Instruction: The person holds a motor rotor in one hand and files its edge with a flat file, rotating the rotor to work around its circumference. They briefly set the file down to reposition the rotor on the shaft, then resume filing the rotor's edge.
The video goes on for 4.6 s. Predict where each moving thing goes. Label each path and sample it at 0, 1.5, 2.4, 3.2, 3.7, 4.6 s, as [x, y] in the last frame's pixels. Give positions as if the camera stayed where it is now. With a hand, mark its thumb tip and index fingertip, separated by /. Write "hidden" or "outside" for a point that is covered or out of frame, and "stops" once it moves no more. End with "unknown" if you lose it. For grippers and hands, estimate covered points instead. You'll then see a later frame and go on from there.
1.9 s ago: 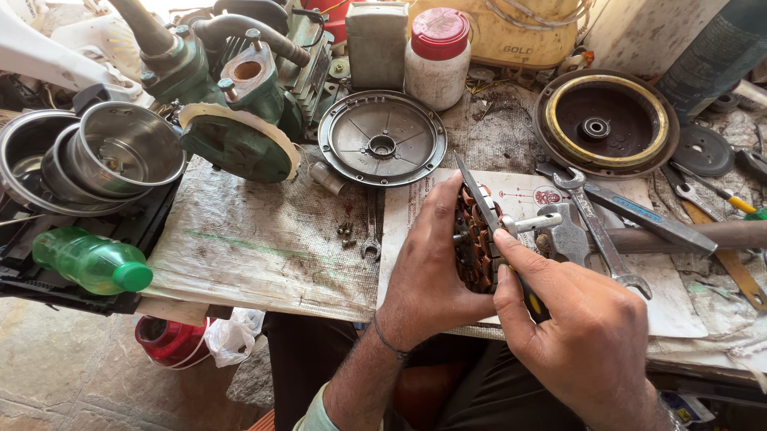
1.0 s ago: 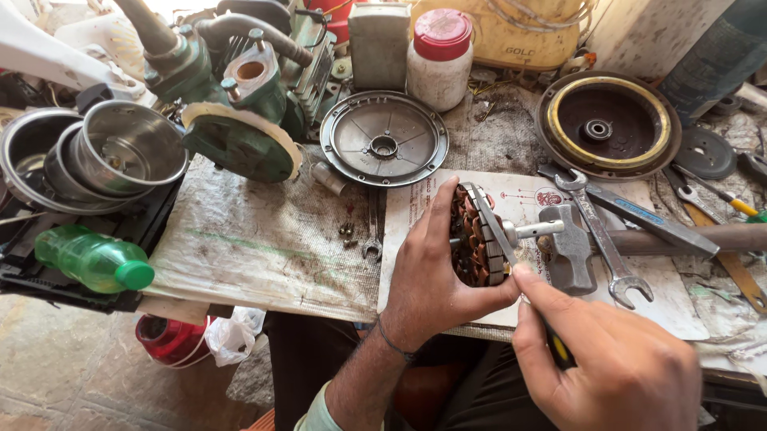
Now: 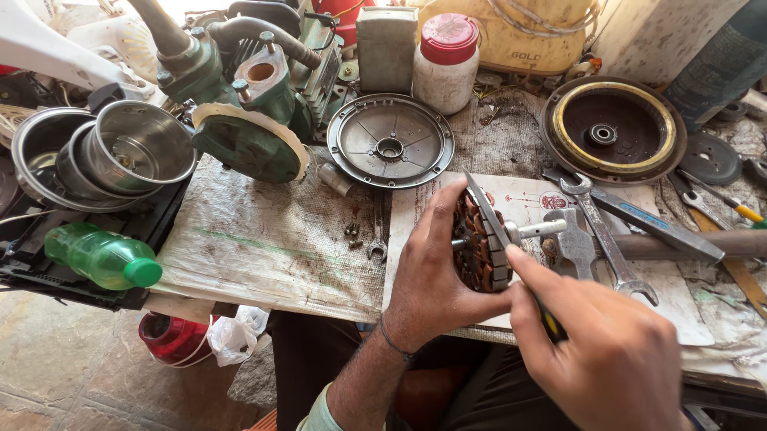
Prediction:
right hand: [523, 295]/[519, 251] [523, 291]/[519, 248] [513, 279]/[512, 240] [517, 293]/[519, 252] [514, 294]/[517, 259] [503, 294]/[506, 256]

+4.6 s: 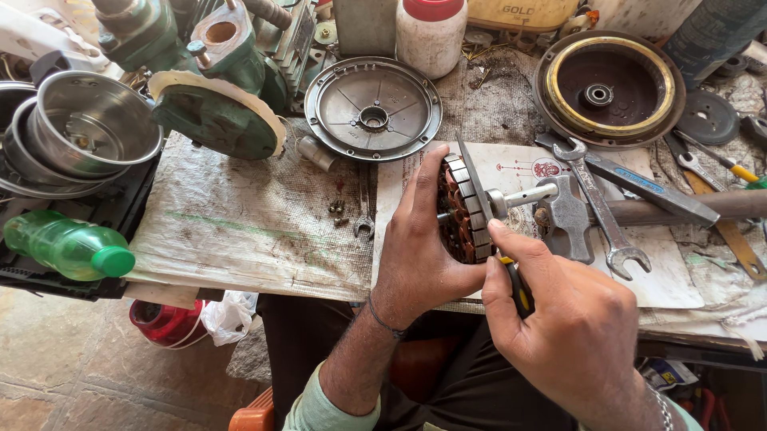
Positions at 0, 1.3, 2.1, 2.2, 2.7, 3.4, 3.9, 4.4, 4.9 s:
right hand: [494, 265]/[498, 226] [507, 255]/[514, 210] [506, 255]/[508, 211] [506, 258]/[508, 217] [505, 261]/[506, 218] [503, 264]/[498, 225] [502, 253]/[502, 213] [502, 266]/[500, 224] [493, 271]/[491, 228]

